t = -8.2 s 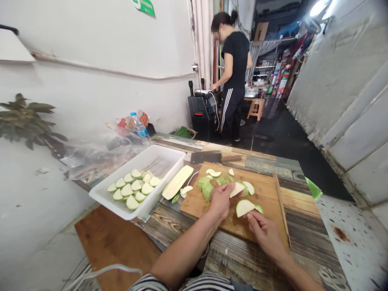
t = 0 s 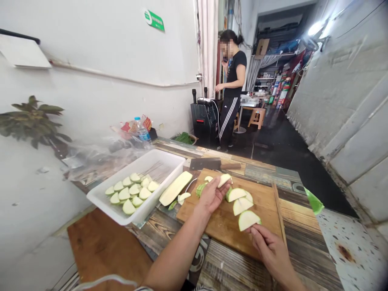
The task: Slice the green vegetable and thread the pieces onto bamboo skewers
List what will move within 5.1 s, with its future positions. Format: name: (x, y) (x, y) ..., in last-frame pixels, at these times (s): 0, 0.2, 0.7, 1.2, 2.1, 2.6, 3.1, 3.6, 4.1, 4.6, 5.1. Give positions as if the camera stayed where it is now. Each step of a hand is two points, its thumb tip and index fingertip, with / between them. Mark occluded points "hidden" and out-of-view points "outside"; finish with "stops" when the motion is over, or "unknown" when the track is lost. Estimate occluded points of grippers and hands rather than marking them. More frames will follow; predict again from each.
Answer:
half-moon green vegetable slice: (224, 179) (224, 181) (224, 181) (225, 182) (226, 182) (225, 183) (225, 182) (226, 183) (228, 185) stops
left hand: (221, 178)/(224, 177) (221, 177)/(224, 177) (221, 178)/(223, 179) (222, 179)/(224, 180) (222, 180)/(223, 180) (222, 179)/(223, 181) (222, 179)/(223, 181) (223, 180)/(223, 181) (227, 182)/(226, 184) (229, 184)/(229, 185) (228, 181)/(230, 182)

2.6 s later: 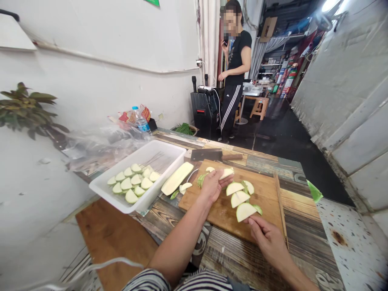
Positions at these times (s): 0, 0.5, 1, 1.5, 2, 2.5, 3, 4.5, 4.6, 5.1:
half-moon green vegetable slice: (246, 212) (246, 212) (246, 212) (245, 211) (245, 210) (245, 206) (253, 207) (245, 211) stops
half-moon green vegetable slice: (239, 198) (240, 198) (239, 198) (239, 198) (239, 196) (240, 193) (248, 195) (239, 198) stops
half-moon green vegetable slice: (234, 188) (234, 188) (234, 188) (235, 187) (236, 186) (236, 183) (244, 186) (234, 187) stops
half-moon green vegetable slice: (227, 173) (227, 173) (228, 174) (230, 176) (232, 177) (233, 175) (239, 176) (226, 173) stops
thin bamboo skewer: (249, 219) (249, 219) (250, 219) (249, 218) (248, 217) (248, 214) (255, 213) (249, 218) stops
left hand: (224, 170)/(225, 171) (224, 170)/(225, 171) (225, 170)/(225, 171) (229, 172)/(227, 174) (231, 174)/(231, 176) (230, 171)/(232, 172) (235, 177)/(236, 170) (223, 171)/(226, 171) stops
right hand: (249, 222)/(243, 224) (249, 222)/(243, 224) (249, 221)/(243, 224) (248, 220)/(242, 223) (247, 220)/(243, 224) (247, 216)/(243, 217) (254, 217)/(248, 217) (248, 221)/(242, 220) stops

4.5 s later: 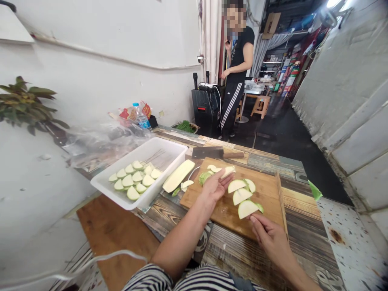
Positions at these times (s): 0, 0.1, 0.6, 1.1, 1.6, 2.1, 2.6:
half-moon green vegetable slice: (228, 171) (229, 171) (229, 172) (231, 173) (234, 175) (237, 177) (238, 172)
left hand: (225, 169)/(228, 169) (225, 169)/(228, 169) (226, 170)/(227, 170) (229, 172)/(230, 171) (231, 173)/(233, 172) (235, 174)/(237, 174) (232, 170)/(237, 167)

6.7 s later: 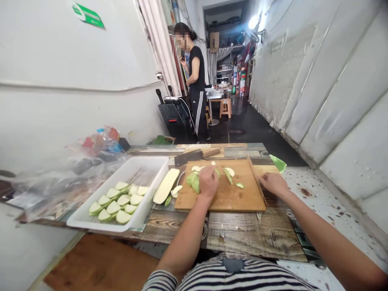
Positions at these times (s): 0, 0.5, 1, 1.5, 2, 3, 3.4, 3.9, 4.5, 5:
thin bamboo skewer: (259, 183) (261, 185) (260, 168) (238, 186) (234, 188) stops
half-moon green vegetable slice: hidden (229, 177) (229, 176) (215, 164) (220, 168) stops
left hand: (216, 173)/(220, 167) (235, 186)/(232, 174) (232, 182)/(232, 168) (214, 166)/(214, 163) (220, 167)/(221, 166) (212, 166)/(215, 166) (214, 166)/(217, 166) stops
right hand: (259, 177)/(263, 183) (258, 178)/(259, 175) (259, 173)/(259, 176) (241, 189)/(235, 184) (236, 193)/(231, 186) (239, 194)/(232, 187) (239, 193)/(232, 187) (236, 193)/(231, 194) (233, 187)/(230, 192) (234, 190)/(230, 191)

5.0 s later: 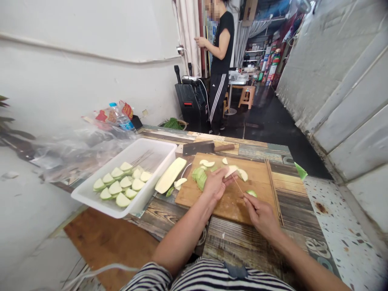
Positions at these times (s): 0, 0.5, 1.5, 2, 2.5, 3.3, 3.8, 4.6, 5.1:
thin bamboo skewer: (247, 200) (244, 196) (249, 194) (244, 195) (245, 197) (280, 184) (271, 190) (255, 202) (256, 199)
half-moon green vegetable slice: (231, 171) (231, 170) (243, 178) (234, 173) (235, 175) (278, 177) (269, 183) (253, 194) (253, 191)
half-moon green vegetable slice: (243, 175) (243, 175) (243, 175) (243, 175) (243, 175) (243, 175) (243, 176) (230, 167) (229, 168)
left hand: (228, 168)/(231, 168) (229, 170)/(231, 169) (242, 173)/(242, 173) (231, 168)/(233, 165) (232, 169)/(234, 167) (233, 169)/(235, 163) (248, 184)/(248, 172) (226, 162)/(233, 160) (225, 164)/(227, 157)
right hand: (245, 200)/(239, 199) (245, 201)/(240, 198) (245, 194)/(239, 194) (246, 198)/(240, 203) (245, 198)/(240, 203) (276, 184)/(268, 185) unknown

